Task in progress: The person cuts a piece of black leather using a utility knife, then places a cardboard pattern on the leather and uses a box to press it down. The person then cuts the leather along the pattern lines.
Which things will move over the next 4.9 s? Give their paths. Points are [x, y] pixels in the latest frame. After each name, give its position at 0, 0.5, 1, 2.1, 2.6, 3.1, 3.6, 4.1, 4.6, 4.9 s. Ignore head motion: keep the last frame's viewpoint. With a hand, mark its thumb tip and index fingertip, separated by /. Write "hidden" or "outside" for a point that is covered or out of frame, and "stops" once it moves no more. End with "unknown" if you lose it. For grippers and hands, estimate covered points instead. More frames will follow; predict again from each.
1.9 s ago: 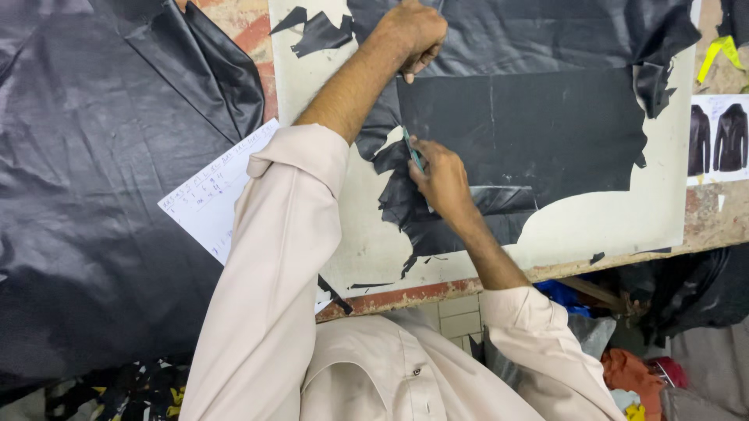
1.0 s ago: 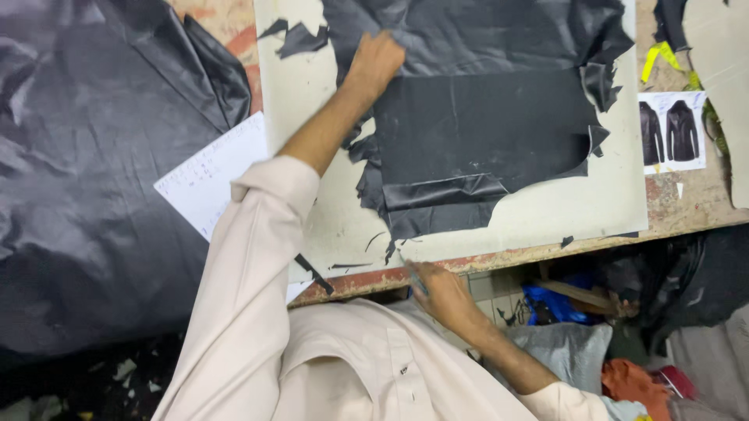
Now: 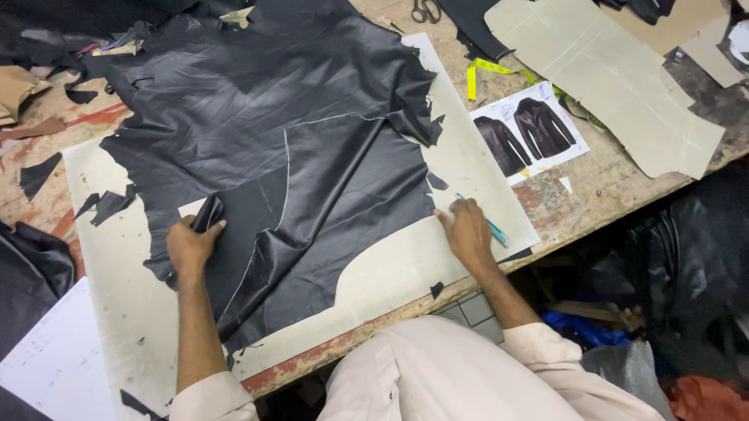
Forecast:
cut black leather panels: [322, 222] [309, 228] [312, 272] [304, 272] [306, 271] [304, 271] [305, 269] [300, 280] stops
left hand: [224, 223]/[200, 222] [183, 245]/[166, 242] [195, 300]/[171, 284] [388, 247]/[367, 215] [385, 245]/[369, 214] [410, 260]/[373, 216] [429, 303]/[443, 268] [293, 220]/[273, 220] [368, 244]/[363, 238] [373, 240]/[380, 232]
right hand: [439, 215]/[452, 210] [422, 229]/[429, 233] [417, 263]/[422, 247] [420, 232]/[427, 243] [430, 237]/[435, 245] [448, 240]/[457, 240] [446, 271]/[445, 255] [424, 280]/[422, 266] [419, 289]/[430, 263] [421, 265]/[438, 244]

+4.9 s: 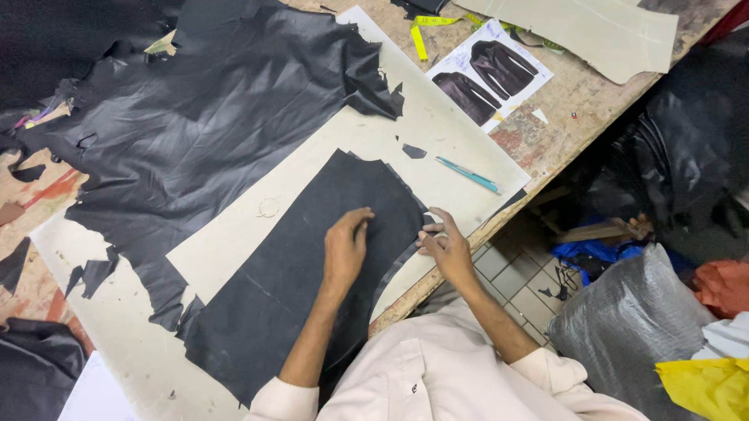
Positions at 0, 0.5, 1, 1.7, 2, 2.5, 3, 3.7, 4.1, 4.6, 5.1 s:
teal utility knife: [469, 174] [469, 174] [469, 174] [469, 174] [469, 174] [469, 174] [469, 174] [455, 181] [421, 202] [413, 195] [445, 244]
left hand: [366, 225]/[371, 214] [380, 227]/[360, 189] [383, 232]/[363, 189] [376, 237]/[358, 194] [372, 230]/[358, 193] [401, 216]/[384, 180] [400, 212]/[375, 171] [410, 225]/[394, 180] [411, 226]/[401, 191] [418, 235]/[402, 192] [419, 238]/[401, 192]
right hand: [422, 235]/[432, 209] [405, 278]/[409, 239] [408, 285]/[413, 245] [406, 293]/[412, 253] [406, 292]/[412, 252] [408, 294]/[412, 251] [405, 295]/[409, 252] [457, 186]/[457, 176] [421, 208]/[423, 191] [416, 207]/[415, 190] [456, 263]/[447, 239]

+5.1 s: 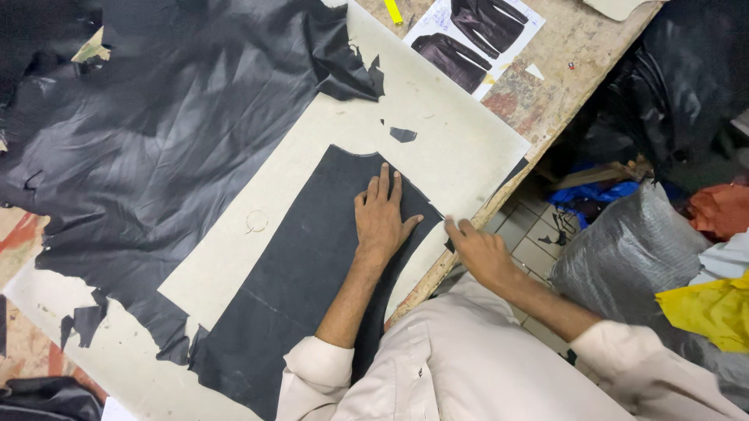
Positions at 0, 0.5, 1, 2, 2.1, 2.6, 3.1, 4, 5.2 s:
teal utility knife: [449, 223] [418, 184] [402, 173] [462, 153] stops
cut black leather panels: [307, 283] [307, 283] [307, 283] [320, 288] [322, 305] [301, 333] [332, 262] [335, 231] outside
left hand: [421, 220]/[395, 174] [418, 218]/[388, 172] [418, 220]/[388, 172] [363, 187]/[363, 173] [344, 219]/[350, 206] [230, 396]/[237, 376] [297, 350]/[272, 345] [367, 275]/[326, 257] [444, 184]/[434, 174]
right hand: [463, 239]/[449, 215] [420, 190]/[417, 171] [408, 184]/[405, 171] [436, 206]/[433, 187] [446, 209]/[443, 191] [348, 266]/[354, 248] [368, 185]/[360, 162] [367, 229]/[371, 209] outside

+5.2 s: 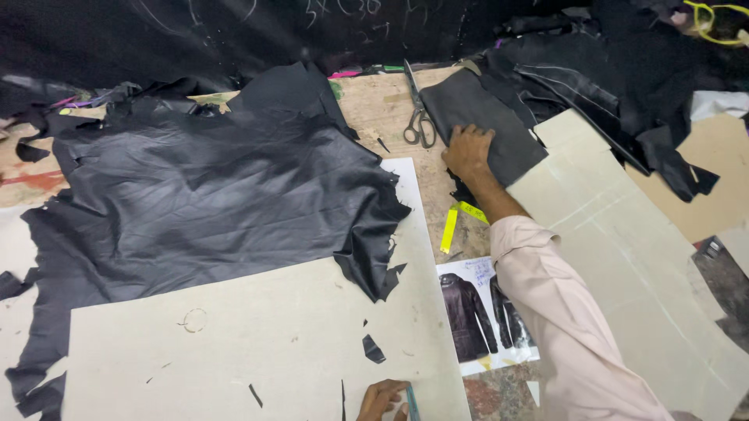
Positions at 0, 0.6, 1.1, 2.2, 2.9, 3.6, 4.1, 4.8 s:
teal utility knife: [412, 403] [412, 403] [412, 403] [412, 403] [412, 403] [412, 403] [412, 403] [491, 349]
cut black leather panels: [482, 123] [600, 63] [460, 36] [432, 98] stops
ragged black leather hide: [222, 199] [222, 199] [222, 199] [232, 246] [218, 312] [234, 323] [176, 342] [141, 345]
left hand: [402, 399]/[402, 380] [367, 377]/[368, 357] [371, 363]/[351, 334] outside outside outside [328, 344]/[297, 309] [434, 406]/[421, 345]
right hand: [447, 147]/[459, 129] [623, 73]/[634, 47] [463, 76]/[451, 57] [407, 341]/[375, 318] outside outside outside [499, 344]/[495, 324]

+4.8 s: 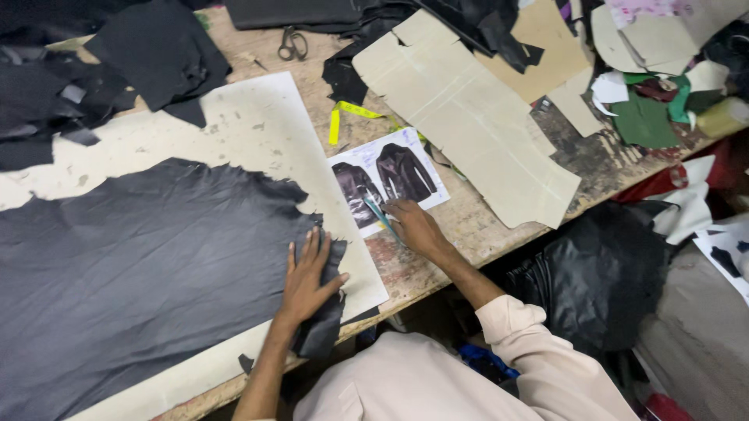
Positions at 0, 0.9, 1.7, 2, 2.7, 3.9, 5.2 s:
teal utility knife: [384, 221] [395, 237] stops
beige cardboard pattern: [466, 117] [479, 111] [264, 232] [220, 261] [203, 264] [192, 265] [185, 271]
left hand: [345, 277]/[325, 234] [317, 344]/[312, 299] [76, 322]/[13, 331] [33, 382]/outside [120, 369]/[97, 361] [117, 377]/[103, 369] [107, 382]/[93, 375]
right hand: [396, 221]/[389, 205] [477, 165]/[472, 141] [328, 258]/[275, 262] [308, 298]/[274, 296] [323, 300]/[292, 295] [324, 302]/[294, 294] [311, 304]/[287, 297]

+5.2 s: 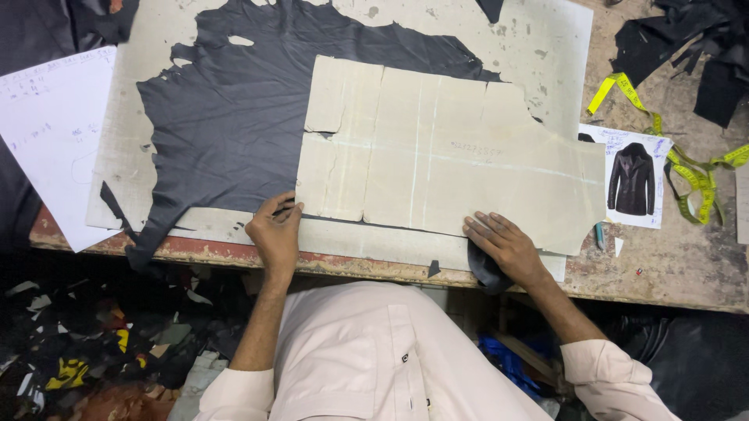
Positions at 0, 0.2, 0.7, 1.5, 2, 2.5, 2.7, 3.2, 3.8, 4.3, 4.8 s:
ragged black leather hide: [263, 111] [263, 111] [263, 111] [263, 111] [263, 111] [263, 111] [263, 111] [263, 111] [277, 108] [277, 117] [275, 117]
beige cardboard pattern: [447, 158] [448, 155] [452, 159] [458, 160] [460, 160] [464, 160] [466, 159] [464, 160] [460, 162] [452, 166] [453, 164]
left hand: [299, 205]/[292, 193] [299, 206]/[293, 192] [301, 202]/[292, 189] [309, 206]/[302, 193] [310, 207]/[304, 194] [314, 206]/[306, 193] [315, 205]/[307, 191] [412, 189]/[414, 169] [461, 134]/[448, 98] [464, 140]/[454, 101] [465, 140]/[455, 101]
right hand: [482, 245]/[467, 227] [482, 245]/[466, 225] [483, 239]/[465, 223] [488, 245]/[474, 226] [488, 245]/[476, 228] [490, 245]/[477, 226] [493, 245]/[478, 226] [505, 245]/[480, 230] [459, 50]/[472, 23] [448, 44]/[457, 40] [451, 40]/[458, 30]

